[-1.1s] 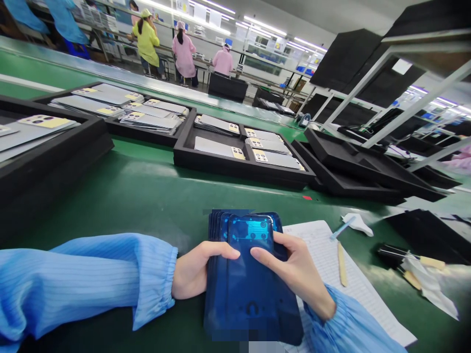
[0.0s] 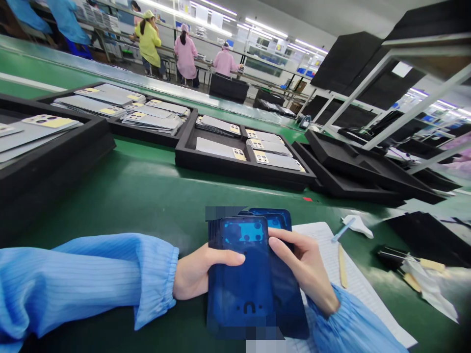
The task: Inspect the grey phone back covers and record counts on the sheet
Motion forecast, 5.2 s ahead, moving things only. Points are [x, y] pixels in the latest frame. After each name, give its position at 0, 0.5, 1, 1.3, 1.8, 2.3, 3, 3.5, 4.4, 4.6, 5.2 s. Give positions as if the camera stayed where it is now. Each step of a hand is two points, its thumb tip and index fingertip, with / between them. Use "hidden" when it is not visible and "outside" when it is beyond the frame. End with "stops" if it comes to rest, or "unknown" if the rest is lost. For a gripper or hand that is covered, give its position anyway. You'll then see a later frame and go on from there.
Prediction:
stack of grey phone back covers with blue film: [238, 275] [226, 275] [236, 273] [238, 272] [227, 272] [232, 273] [232, 273] [230, 273] [241, 273] [242, 273] [236, 274]
stack of grey phone back covers with blue film: [283, 273] [271, 273] [305, 245] [286, 261] [271, 265] [271, 269] [272, 269] [272, 268] [290, 259] [287, 263] [300, 241]
left hand: [246, 259]/[259, 246] [234, 255]/[253, 257] [237, 255]/[258, 254] [241, 255]/[254, 250] [239, 249]/[255, 252] [245, 251]/[257, 248] [245, 249]/[257, 247] [246, 251]/[257, 244] [244, 250]/[255, 243] [245, 251]/[256, 240] [239, 255]/[261, 251]
right hand: [268, 239]/[259, 232] [260, 242]/[260, 246] [316, 214]/[332, 189] [281, 230]/[268, 225] [266, 238]/[264, 236] [263, 241]/[255, 232] [264, 243]/[256, 235] [264, 240]/[260, 240] [283, 230]/[271, 226] [273, 236]/[266, 227] [310, 216]/[308, 202]

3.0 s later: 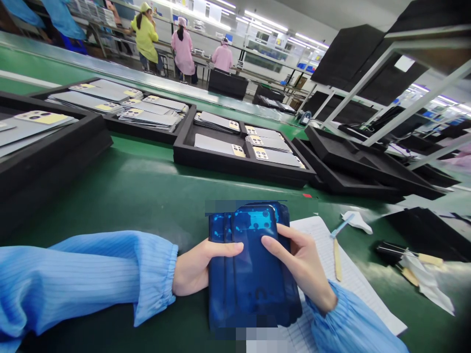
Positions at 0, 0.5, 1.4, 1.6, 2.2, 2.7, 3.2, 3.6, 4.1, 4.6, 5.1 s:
stack of grey phone back covers with blue film: [231, 270] [230, 269] [241, 269] [241, 269] [235, 270] [238, 271] [238, 274] [233, 275] [232, 276] [231, 276] [232, 272]
stack of grey phone back covers with blue film: [271, 265] [271, 264] [289, 255] [287, 259] [299, 237] [286, 241] [278, 256] [277, 258] [276, 262] [276, 263] [282, 256]
left hand: [244, 246]/[257, 244] [245, 247]/[256, 240] [244, 247]/[254, 239] [245, 247]/[255, 237] [238, 251]/[261, 248] [243, 251]/[258, 243] [250, 257]/[258, 236] [241, 251]/[251, 241] [248, 257]/[256, 238] [243, 255]/[254, 238] [241, 250]/[255, 240]
right hand: [263, 239]/[255, 232] [263, 236]/[259, 236] [282, 226]/[270, 222] [272, 232]/[265, 224] [310, 212]/[308, 199] [293, 218]/[284, 202] [262, 243]/[264, 240] [257, 242]/[265, 241] [256, 250]/[265, 249] [255, 248]/[265, 250] [275, 230]/[276, 227]

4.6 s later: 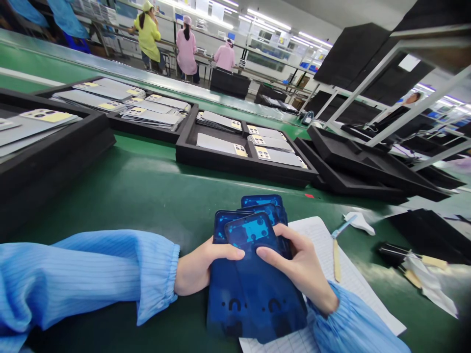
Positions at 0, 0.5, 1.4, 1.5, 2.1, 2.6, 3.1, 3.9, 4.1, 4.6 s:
stack of grey phone back covers with blue film: [233, 275] [234, 270] [245, 272] [245, 273] [237, 273] [235, 269] [241, 272] [256, 277] [258, 271] [302, 224]
stack of grey phone back covers with blue film: [277, 263] [284, 256] [283, 260] [285, 264] [274, 267] [276, 255] [292, 241] [272, 261] [273, 260] [302, 224]
left hand: [245, 254]/[255, 237] [243, 249]/[257, 240] [251, 250]/[258, 232] [250, 249]/[258, 234] [250, 252]/[258, 235] [248, 247]/[255, 233] [251, 250]/[258, 246] [254, 258]/[248, 296] [256, 259]/[251, 294] [243, 227]/[228, 194]
right hand: [257, 247]/[267, 249] [277, 229]/[278, 226] [261, 243]/[264, 229] [256, 250]/[260, 232] [255, 248]/[258, 233] [273, 233]/[273, 223] [302, 216]/[318, 187] [271, 238]/[286, 200] [263, 245]/[289, 199] [290, 218]/[304, 169]

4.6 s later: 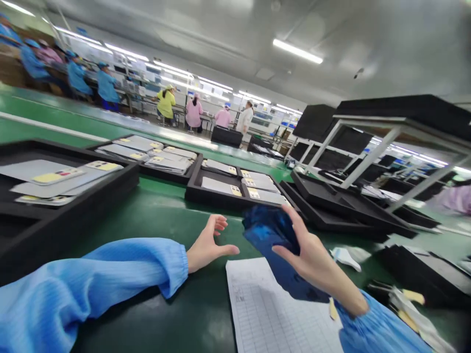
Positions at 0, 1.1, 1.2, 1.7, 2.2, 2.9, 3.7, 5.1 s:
stack of grey phone back covers with blue film: [283, 250] [258, 252] [265, 256] [292, 254] [289, 257] [285, 254] [282, 255] [233, 261]
stack of grey phone back covers with blue film: [283, 250] [260, 252] [267, 255] [297, 256] [293, 259] [291, 256] [288, 257] [250, 263]
left hand: [240, 253]/[228, 226] [240, 246]/[243, 235] [249, 247]/[259, 240] [304, 239]/[312, 222] [298, 234]/[306, 220] [292, 232]/[302, 220] [290, 238]/[300, 221] unknown
right hand: [275, 245]/[281, 208] [280, 286]/[256, 242] [286, 297]/[255, 239] [280, 255]/[273, 234] [279, 256]/[271, 242] [277, 256]/[272, 227] [275, 263]/[269, 229] [249, 274]/[256, 244]

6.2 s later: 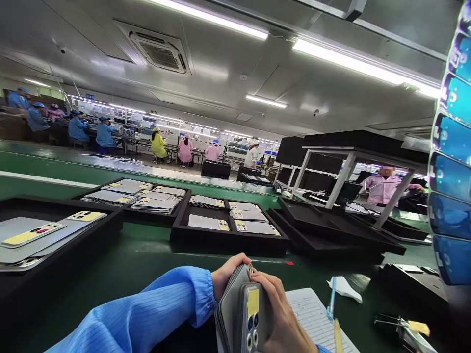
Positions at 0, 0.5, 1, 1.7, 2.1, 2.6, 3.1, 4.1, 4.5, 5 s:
stack of grey phone back covers with blue film: [233, 314] [243, 296] [248, 298] [254, 296] [254, 296] [247, 296] [247, 299] [228, 301] stops
stack of grey phone back covers with blue film: [251, 316] [267, 292] [276, 293] [268, 299] [268, 297] [267, 298] [272, 301] [243, 232] [216, 197] [212, 215]
left hand: [252, 258]/[253, 275] [241, 235]/[248, 248] [250, 254]/[256, 269] [265, 260]/[252, 251] [266, 262]/[254, 251] [249, 257]/[246, 252] [251, 264]/[250, 256] [239, 257]/[250, 269] [239, 258]/[248, 271] [240, 259]/[252, 266]
right hand: [251, 330]/[253, 280] [262, 323]/[251, 268] [272, 274]/[260, 272] [261, 296]/[247, 285] [261, 293]/[248, 275] [268, 283]/[261, 292] [267, 278]/[274, 259] [259, 208]/[257, 208] [229, 190]/[229, 189] [228, 213]/[227, 212]

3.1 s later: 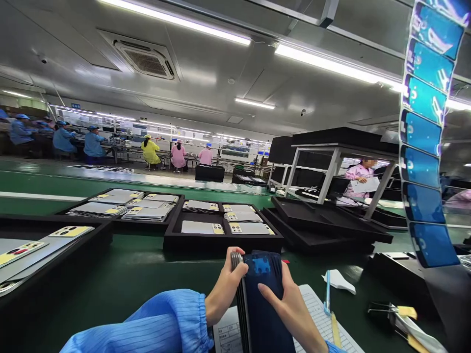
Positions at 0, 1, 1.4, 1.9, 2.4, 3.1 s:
stack of grey phone back covers with blue film: [241, 302] [224, 306] [224, 300] stops
stack of grey phone back covers with blue film: [267, 301] [236, 234] [208, 201] [205, 220] [202, 224] [198, 225]
left hand: [244, 266]/[243, 258] [233, 260]/[245, 271] [233, 261]/[243, 274] [234, 262]/[246, 268] stops
right hand: [261, 278]/[268, 258] [250, 209]/[249, 209] [221, 193]/[221, 192] [221, 216]/[221, 215] [215, 226]/[214, 222] [213, 226]/[214, 225]

